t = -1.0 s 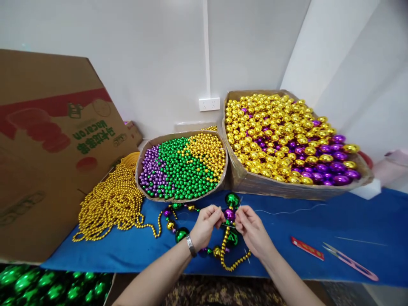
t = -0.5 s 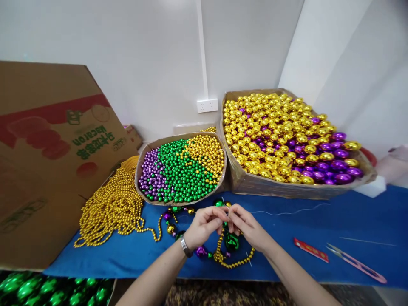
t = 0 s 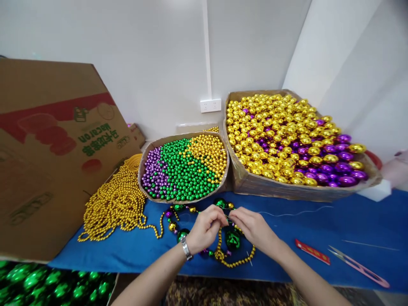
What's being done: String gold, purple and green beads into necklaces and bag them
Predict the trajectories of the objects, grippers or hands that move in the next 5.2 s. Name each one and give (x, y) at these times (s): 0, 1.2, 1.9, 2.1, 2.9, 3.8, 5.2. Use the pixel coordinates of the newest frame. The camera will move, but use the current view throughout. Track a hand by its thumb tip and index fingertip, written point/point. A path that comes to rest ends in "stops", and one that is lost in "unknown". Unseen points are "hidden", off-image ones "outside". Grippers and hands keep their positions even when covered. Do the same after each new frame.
left hand: (222, 218)/(228, 225) (213, 208)/(213, 216) (225, 206)/(227, 212) (225, 206)/(227, 212) (223, 206)/(226, 211) (222, 209)/(225, 213) (248, 225)/(251, 213)
right hand: (231, 216)/(229, 220) (251, 212)/(253, 224) (236, 204)/(229, 199) (230, 216)/(226, 214) (230, 212)/(227, 213) (241, 215)/(237, 219) (255, 208)/(253, 216)

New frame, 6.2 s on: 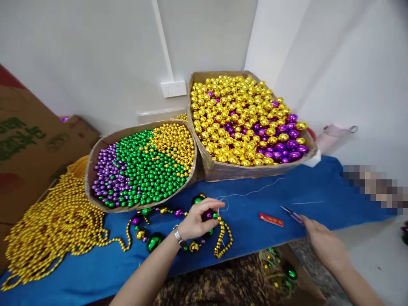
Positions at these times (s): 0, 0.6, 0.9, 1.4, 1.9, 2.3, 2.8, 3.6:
gold, purple and green bead necklace: (188, 236) (189, 239) (190, 239) (192, 240) (188, 244) (188, 244) (188, 244) (169, 275)
pink thread snips: (295, 216) (229, 219) (231, 214) (285, 207) (289, 213) stops
red lighter: (272, 220) (272, 220) (272, 220) (272, 220) (236, 213) (227, 210) (236, 209) (258, 226)
left hand: (219, 220)/(225, 204) (220, 226)/(228, 205) (221, 225)/(228, 205) (217, 220)/(221, 197) (220, 227)/(222, 198) (220, 227)/(222, 199) (220, 224)/(222, 197) (192, 161)/(159, 107)
right hand: (305, 225)/(294, 216) (232, 220)/(224, 218) (240, 216)/(232, 211) (274, 214)/(270, 208) (234, 216)/(231, 217) (225, 208)/(229, 217) (233, 211)/(233, 210) unknown

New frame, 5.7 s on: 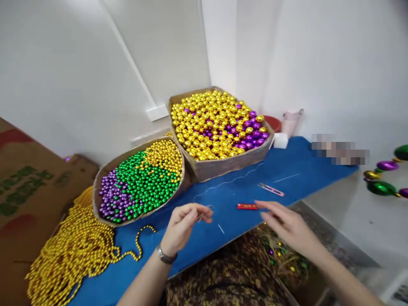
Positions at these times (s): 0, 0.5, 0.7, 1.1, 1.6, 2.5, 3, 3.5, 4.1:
long gold bead strand: (71, 253) (71, 253) (71, 253) (71, 253) (71, 253) (71, 253) (71, 253) (58, 251) (60, 251)
white thread: (220, 184) (208, 189) (209, 206) (210, 206) (201, 210) (204, 215) (200, 215) (200, 211) (223, 192)
left hand: (199, 210)/(210, 210) (217, 224)/(224, 225) (200, 221)/(206, 227) (159, 231)/(167, 233) (144, 247)/(152, 245) (147, 254)/(149, 249) (150, 243)/(154, 236) (163, 221)/(167, 214) (182, 215)/(185, 220)
right hand: (267, 215)/(258, 204) (233, 203)/(230, 202) unknown

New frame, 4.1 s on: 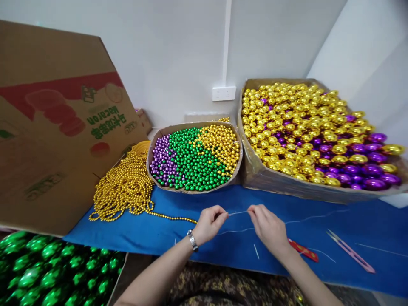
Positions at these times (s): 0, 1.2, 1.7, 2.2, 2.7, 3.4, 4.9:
white thread: (296, 221) (283, 223) stops
left hand: (227, 213)/(227, 219) (222, 210)/(224, 213) (225, 216)/(227, 217) (224, 215)/(223, 220) (229, 223)/(227, 228) (225, 220)/(230, 219) (226, 216)/(226, 222)
right hand: (250, 210)/(249, 213) (237, 223)/(230, 217) (230, 222)/(222, 210) (229, 224)/(224, 216) (230, 217)/(225, 215) (230, 220)/(226, 218) (240, 205)/(241, 205)

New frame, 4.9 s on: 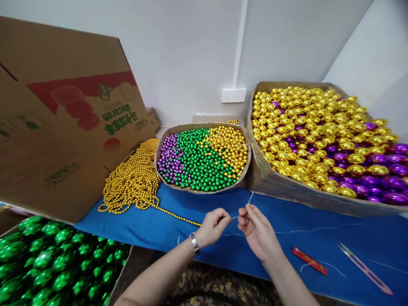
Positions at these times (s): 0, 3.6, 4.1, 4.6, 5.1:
long gold bead strand: (132, 181) (116, 192) (121, 193) (118, 195) (137, 188)
left hand: (230, 217)/(231, 223) outside (61, 137)/(68, 136) (192, 202)/(198, 193) (214, 184)/(213, 183)

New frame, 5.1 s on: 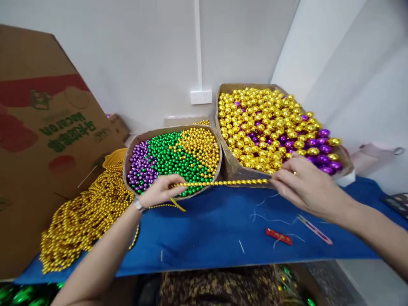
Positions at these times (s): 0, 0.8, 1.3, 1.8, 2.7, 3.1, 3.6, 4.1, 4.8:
pink thread snips: (315, 229) (315, 229) (315, 229) (315, 229) (315, 229) (315, 229) (315, 229) (311, 225) (221, 211)
long gold bead strand: (89, 217) (105, 212) (99, 214) (101, 211) (92, 217) (92, 215) (92, 211) (118, 197) (94, 216)
short gold bead strand: hidden hidden hidden hidden hidden hidden (224, 201) (266, 194) (266, 194)
left hand: (187, 189)/(187, 188) (164, 250)/(168, 247) (162, 253)/(165, 253) (159, 255)/(162, 255) (180, 215)/(179, 218) (186, 210)/(183, 216) (158, 214)/(157, 216) (161, 210)/(159, 211) (158, 213)/(158, 216)
right hand: (272, 179)/(276, 182) (244, 235)/(248, 242) (244, 239)/(249, 247) unknown

